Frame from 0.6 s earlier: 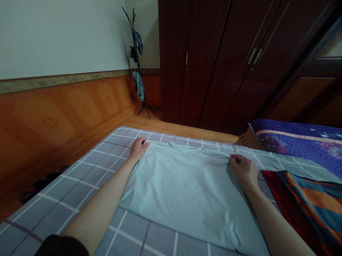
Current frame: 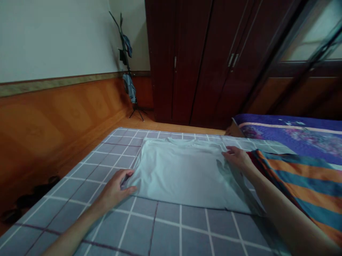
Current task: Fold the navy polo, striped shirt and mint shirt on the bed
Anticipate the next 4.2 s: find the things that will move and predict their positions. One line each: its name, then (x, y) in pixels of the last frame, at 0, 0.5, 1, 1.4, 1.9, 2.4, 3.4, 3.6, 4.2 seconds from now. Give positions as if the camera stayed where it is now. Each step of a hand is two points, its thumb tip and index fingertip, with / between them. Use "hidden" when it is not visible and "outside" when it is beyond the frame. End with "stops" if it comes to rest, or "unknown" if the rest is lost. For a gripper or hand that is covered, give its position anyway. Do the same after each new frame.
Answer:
mint T-shirt: (184, 171) (181, 169) (181, 170) (182, 169) (181, 170) (180, 170) (186, 213) (188, 224) (186, 211)
left hand: (135, 185)/(135, 173) (128, 191)/(128, 181) (127, 185)/(123, 188) (126, 184)/(124, 182) (129, 185)/(130, 179) (128, 193)/(130, 187) unknown
right hand: (224, 153)/(225, 149) (248, 201)/(253, 209) (253, 201)/(257, 207) (252, 196)/(260, 207) (246, 201)/(249, 204) (254, 204)/(245, 191) unknown

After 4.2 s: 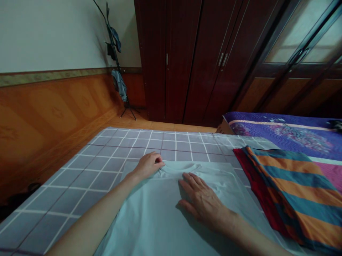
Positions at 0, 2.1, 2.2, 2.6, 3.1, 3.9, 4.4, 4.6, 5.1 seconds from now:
left hand: (163, 164)/(161, 164) (172, 175)/(168, 168) (172, 176)/(168, 169) (173, 176)/(168, 169) (172, 174)/(168, 168) (168, 166)/(168, 166) (179, 191)/(183, 172) (173, 180)/(176, 163) (145, 168)/(146, 153)

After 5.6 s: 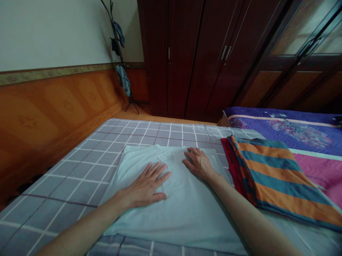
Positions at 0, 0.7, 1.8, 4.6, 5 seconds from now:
mint T-shirt: (171, 191) (169, 188) (166, 184) hidden (141, 175)
left hand: (165, 198)/(170, 173) (156, 178)/(158, 160) (155, 176)/(157, 158) (144, 160)/(154, 162) (128, 150)/(133, 151)
right hand: (185, 160)/(185, 155) (185, 159)/(184, 154) (179, 181)/(178, 161) unknown

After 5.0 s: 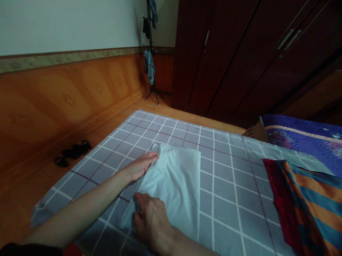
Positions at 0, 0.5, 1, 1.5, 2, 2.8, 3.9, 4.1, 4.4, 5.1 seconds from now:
mint T-shirt: (172, 185) (170, 183) (169, 182) (165, 188) (194, 169) (196, 168) (204, 180) stops
left hand: (161, 156)/(164, 155) (157, 156)/(161, 144) (155, 150)/(154, 143) (160, 149)/(156, 149) (189, 135)/(188, 134) (158, 179)/(162, 174) (166, 211)/(176, 210) (166, 215)/(176, 216) (173, 211)/(180, 200) (172, 208)/(183, 196)
right hand: (140, 215)/(134, 200) (134, 223)/(128, 212) (151, 207)/(149, 195) (194, 158)/(195, 154) (229, 150)/(232, 145) (215, 221)/(213, 224) unknown

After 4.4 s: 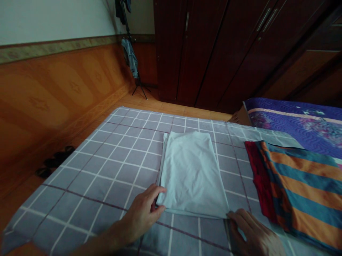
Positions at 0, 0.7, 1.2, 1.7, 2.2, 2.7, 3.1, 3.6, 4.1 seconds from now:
left hand: (159, 206)/(166, 195) (159, 204)/(169, 190) (154, 204)/(166, 199) (158, 208)/(162, 212) (154, 208)/(160, 216) (196, 198)/(197, 189) (201, 201)/(201, 168) (217, 166)/(218, 153) (209, 154)/(209, 140)
right hand: (234, 221)/(228, 218) (234, 223)/(228, 220) (235, 224)/(229, 220) (239, 227)/(233, 224) (241, 227)/(233, 224) (213, 196)/(207, 186) (198, 191)/(202, 171) (192, 200)/(199, 173) (191, 200)/(199, 173)

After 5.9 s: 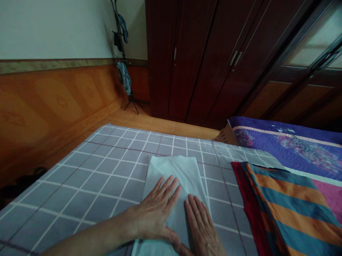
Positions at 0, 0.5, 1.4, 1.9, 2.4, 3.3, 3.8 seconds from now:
left hand: (181, 254)/(182, 191) outside/(173, 199) outside/(173, 199) outside/(173, 199) outside/(184, 201) (153, 164)/(153, 156) (167, 164)/(163, 157)
right hand: (178, 240)/(187, 206) (177, 234)/(177, 201) (183, 180)/(184, 165) (193, 227)/(197, 198) outside/(188, 219) (188, 248)/(190, 215) (210, 254)/outside

